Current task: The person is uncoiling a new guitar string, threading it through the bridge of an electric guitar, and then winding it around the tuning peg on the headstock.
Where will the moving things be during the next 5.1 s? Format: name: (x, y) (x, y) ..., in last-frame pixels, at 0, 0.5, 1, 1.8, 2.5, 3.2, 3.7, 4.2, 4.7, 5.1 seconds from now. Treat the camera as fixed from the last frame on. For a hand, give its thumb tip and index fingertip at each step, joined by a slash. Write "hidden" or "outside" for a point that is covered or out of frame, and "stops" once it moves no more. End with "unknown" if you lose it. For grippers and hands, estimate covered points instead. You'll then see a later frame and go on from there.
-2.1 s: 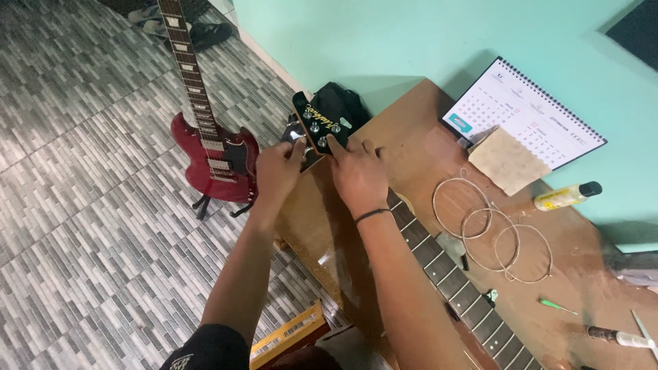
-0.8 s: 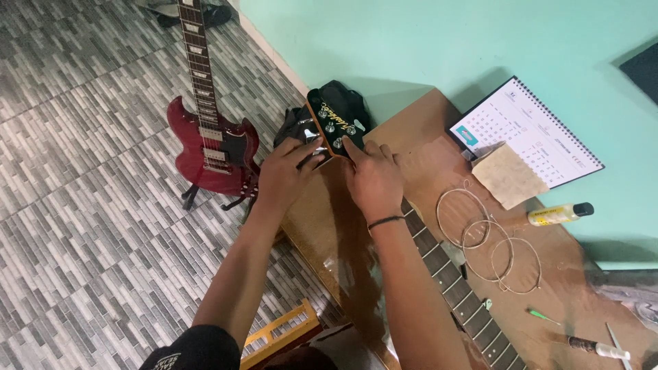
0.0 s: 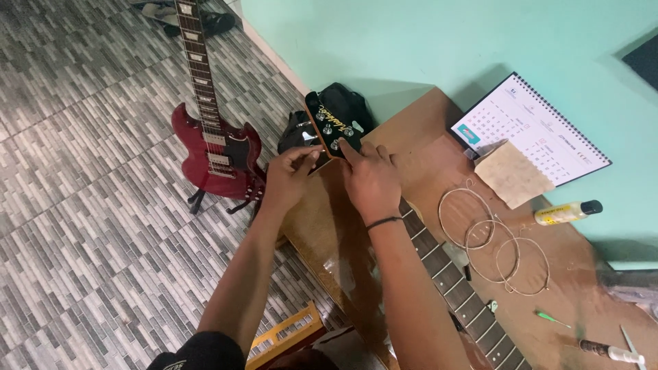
left hand: (316, 151)/(319, 147) (311, 152)/(322, 167) (300, 145)/(316, 147) (310, 148)/(323, 144) (311, 149)/(323, 150) (306, 147)/(311, 178) (303, 143)/(322, 143) (306, 149)/(322, 165) (303, 146)/(321, 145) (302, 149)/(322, 167)

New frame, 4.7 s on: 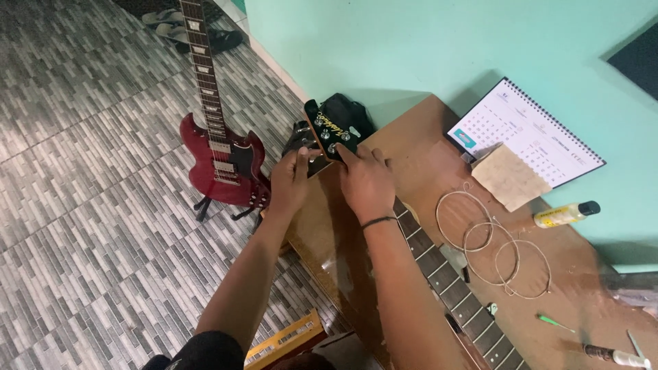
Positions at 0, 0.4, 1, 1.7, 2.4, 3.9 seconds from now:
left hand: (301, 148)/(319, 147) (300, 151)/(320, 169) (314, 149)/(318, 152) (303, 148)/(318, 153) (309, 150)/(321, 150) (312, 155)/(315, 147)

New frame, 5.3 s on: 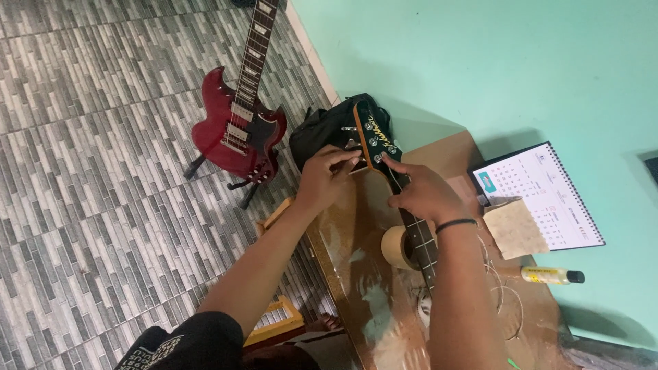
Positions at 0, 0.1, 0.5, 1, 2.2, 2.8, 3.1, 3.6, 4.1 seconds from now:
left hand: (355, 159)/(360, 155) (358, 160)/(361, 156) (356, 156)/(357, 174) (366, 164)/(368, 159) (366, 158)/(368, 153) (361, 159)/(354, 172) (366, 173)/(353, 172) (362, 155)/(361, 162) (360, 165)/(358, 154)

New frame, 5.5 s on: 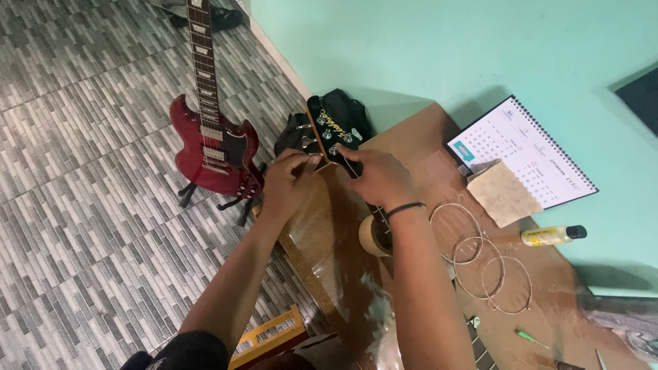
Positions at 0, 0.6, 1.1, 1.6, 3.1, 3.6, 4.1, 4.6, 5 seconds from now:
left hand: (315, 154)/(318, 157) (315, 160)/(315, 147) (313, 155)/(318, 165) (314, 152)/(307, 145) (310, 149)/(314, 164) (311, 148)/(313, 160) (312, 154)/(315, 151) (321, 154)/(314, 150) (321, 162)/(310, 144)
right hand: (343, 186)/(342, 151) (344, 174)/(345, 153) (348, 166)/(340, 155) (347, 177)/(341, 150) stops

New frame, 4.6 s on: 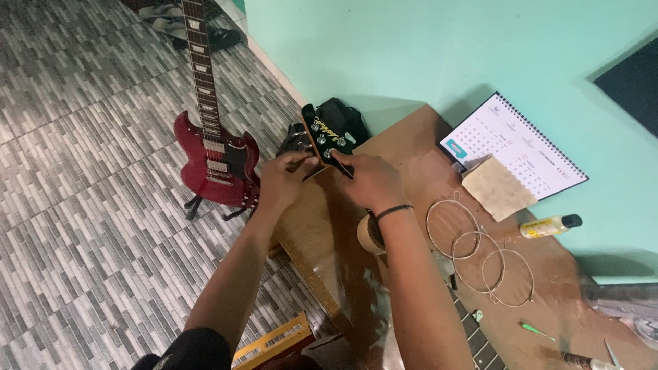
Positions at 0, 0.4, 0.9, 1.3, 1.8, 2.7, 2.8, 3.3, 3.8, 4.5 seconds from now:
left hand: (316, 157)/(310, 154) (316, 165)/(306, 149) (309, 153)/(313, 178) (312, 156)/(311, 155) (312, 157)/(306, 154) (311, 160)/(309, 151) (309, 157)/(305, 159) (309, 147)/(308, 169) (309, 148)/(310, 172) (317, 168)/(307, 150)

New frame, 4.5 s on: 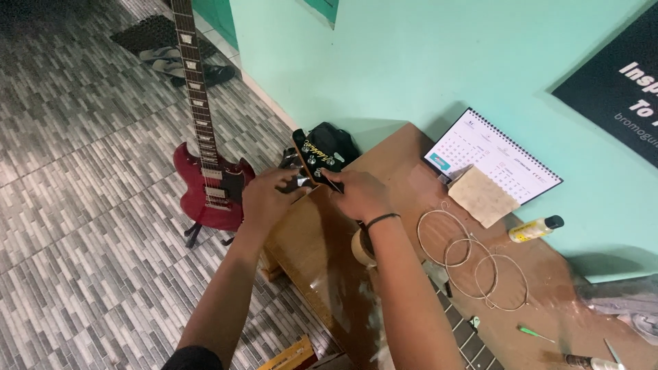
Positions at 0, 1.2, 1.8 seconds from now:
right hand: (330, 190)/(325, 170) (332, 194)/(327, 172) (333, 182)/(349, 159)

